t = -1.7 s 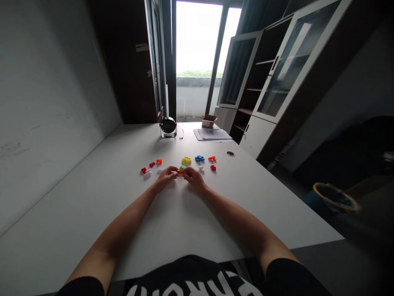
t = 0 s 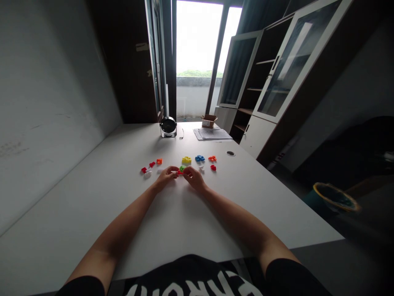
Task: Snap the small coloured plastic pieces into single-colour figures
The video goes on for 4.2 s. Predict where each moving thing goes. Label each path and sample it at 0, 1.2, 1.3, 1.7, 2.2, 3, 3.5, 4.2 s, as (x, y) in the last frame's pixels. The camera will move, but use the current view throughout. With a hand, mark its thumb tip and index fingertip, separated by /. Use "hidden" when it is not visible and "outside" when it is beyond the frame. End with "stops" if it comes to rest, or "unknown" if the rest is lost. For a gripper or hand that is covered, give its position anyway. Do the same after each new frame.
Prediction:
red plastic piece: (180, 173) (179, 172) (179, 173) (179, 173) (222, 163) (217, 167) stops
right hand: (183, 174)/(184, 174) (182, 175)/(182, 173) (181, 176)/(182, 173) (182, 176)/(181, 174) (222, 166)/(220, 163) (218, 168)/(216, 166) (214, 169)/(213, 165) (213, 169)/(212, 161)

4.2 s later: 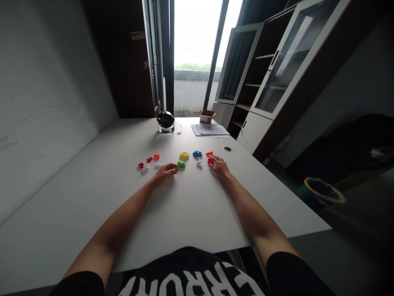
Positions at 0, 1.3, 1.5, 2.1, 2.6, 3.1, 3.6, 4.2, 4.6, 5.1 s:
white plastic piece: (158, 167) hidden hidden hidden hidden (181, 170) stops
left hand: (177, 170)/(179, 168) (161, 165)/(161, 160) (164, 167)/(163, 161) (159, 166)/(159, 164) (167, 166)/(170, 165) (180, 173)/(182, 172) (179, 170)/(180, 169) (180, 170)/(180, 169) (179, 168)/(180, 171) (181, 171)/(181, 170)
right hand: (210, 164)/(209, 157) (212, 162)/(210, 158) (209, 161)/(207, 160) (181, 176)/(179, 176) (183, 174)/(182, 177) (183, 172)/(184, 174) stops

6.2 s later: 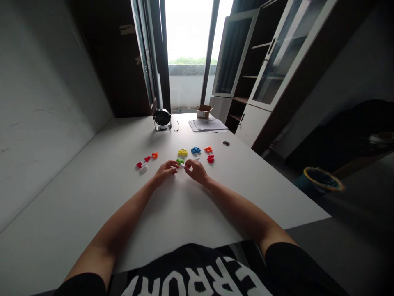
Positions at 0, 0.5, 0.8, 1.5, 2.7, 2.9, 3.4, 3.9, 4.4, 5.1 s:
white plastic piece: (183, 166) (200, 161) (198, 161) stops
right hand: (186, 168)/(186, 167) (202, 160)/(203, 160) (199, 162)/(200, 161) (198, 163)/(196, 160) (192, 166)/(194, 163) (192, 166)/(193, 162) (200, 161)/(199, 157) (199, 163)/(200, 162) (199, 162)/(200, 161) (194, 166)/(192, 162)

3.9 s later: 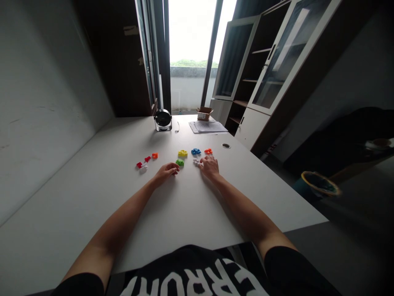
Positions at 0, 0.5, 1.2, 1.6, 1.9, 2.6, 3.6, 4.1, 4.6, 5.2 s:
left hand: (178, 169)/(179, 168) (178, 170)/(180, 168) (178, 170)/(180, 168) (178, 169)/(179, 168) (178, 170)/(180, 169) (166, 165)/(168, 165) (155, 166)/(160, 164) (158, 167)/(165, 162) (157, 165)/(159, 161) (159, 163)/(160, 161)
right hand: (200, 164)/(201, 163) (200, 163)/(200, 163) (194, 167)/(193, 163) (195, 167)/(194, 162) (194, 167)/(194, 163) (194, 167)/(194, 163) (194, 165)/(193, 164) (194, 164)/(193, 165) (183, 170)/(183, 171) (184, 173)/(183, 176)

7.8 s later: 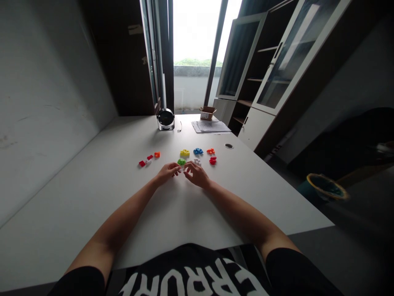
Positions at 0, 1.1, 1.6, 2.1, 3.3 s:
white plastic piece: (182, 169) (184, 170) (183, 169) (186, 173) (195, 164)
right hand: (185, 172)/(184, 169) (187, 170)/(187, 171) (186, 171)/(184, 171) (184, 173)/(183, 171) (194, 165)/(193, 164)

